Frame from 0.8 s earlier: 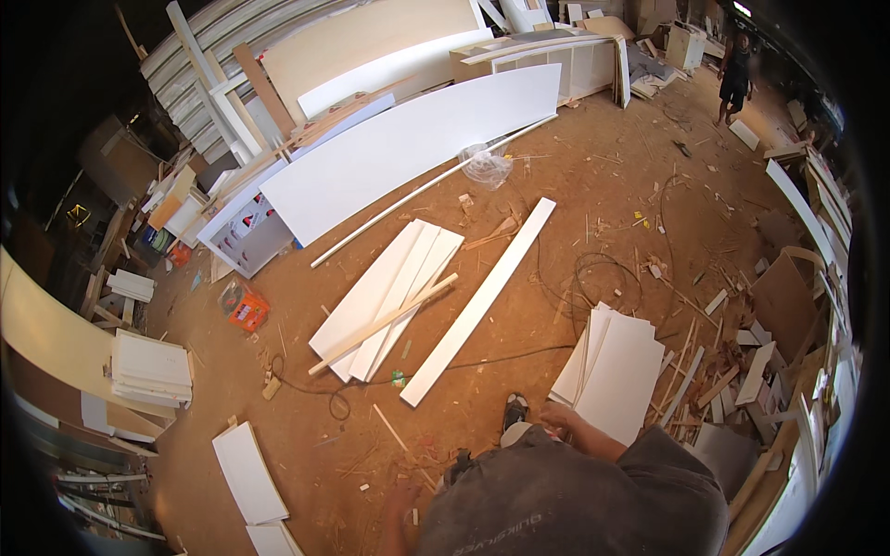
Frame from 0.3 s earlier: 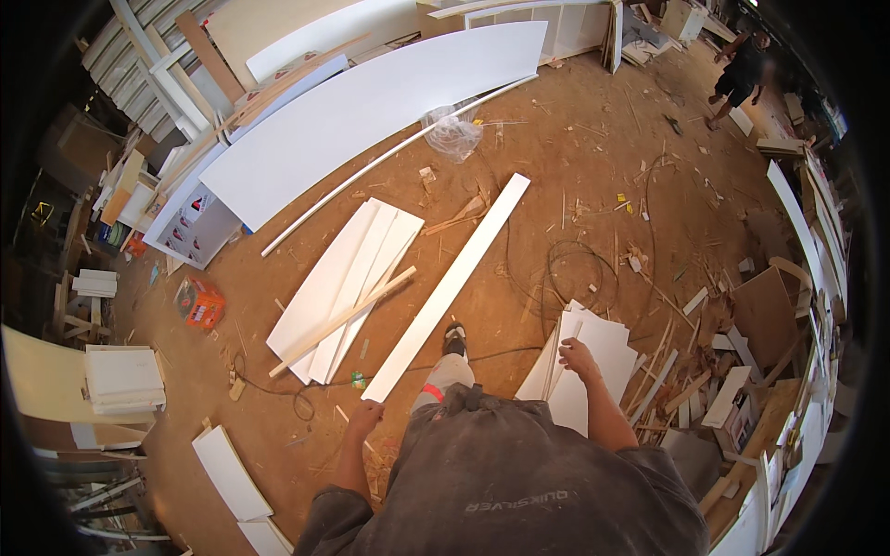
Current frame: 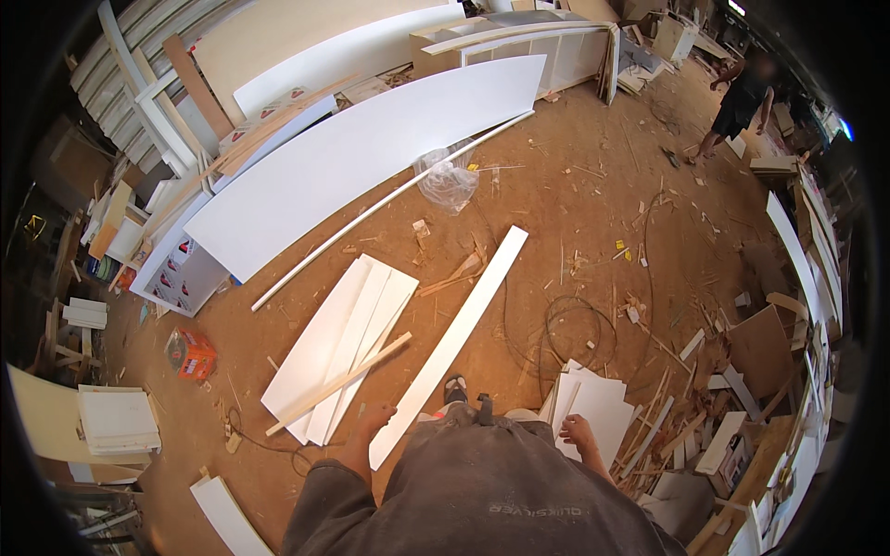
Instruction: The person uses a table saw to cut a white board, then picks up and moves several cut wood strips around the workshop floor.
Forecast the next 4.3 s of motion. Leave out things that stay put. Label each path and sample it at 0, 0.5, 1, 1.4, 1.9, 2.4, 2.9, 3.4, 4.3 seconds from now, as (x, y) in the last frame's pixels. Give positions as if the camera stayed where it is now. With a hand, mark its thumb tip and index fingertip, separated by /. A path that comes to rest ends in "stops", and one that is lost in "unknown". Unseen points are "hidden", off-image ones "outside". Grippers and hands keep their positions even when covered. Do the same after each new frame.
long wide white board: (355, 150) (355, 150) (355, 150) (355, 150) (340, 160) (338, 185) (303, 189) (301, 183) (310, 234)
left hand: (396, 409)/(389, 414) (408, 287)/(406, 293) (395, 276)/(397, 290) (326, 177)/(329, 184) (396, 233)/(403, 239) (391, 150)/(396, 160) (406, 151)/(413, 159) (412, 171)/(417, 177) (439, 203)/(445, 209)
right hand: (564, 421)/(565, 417) (558, 294)/(557, 294) (461, 117)/(460, 118) (408, 110)/(410, 110) (362, 106)/(357, 100) (366, 120)/(367, 120) (364, 99)/(364, 101) (365, 96)/(360, 101) (368, 119)/(363, 123)

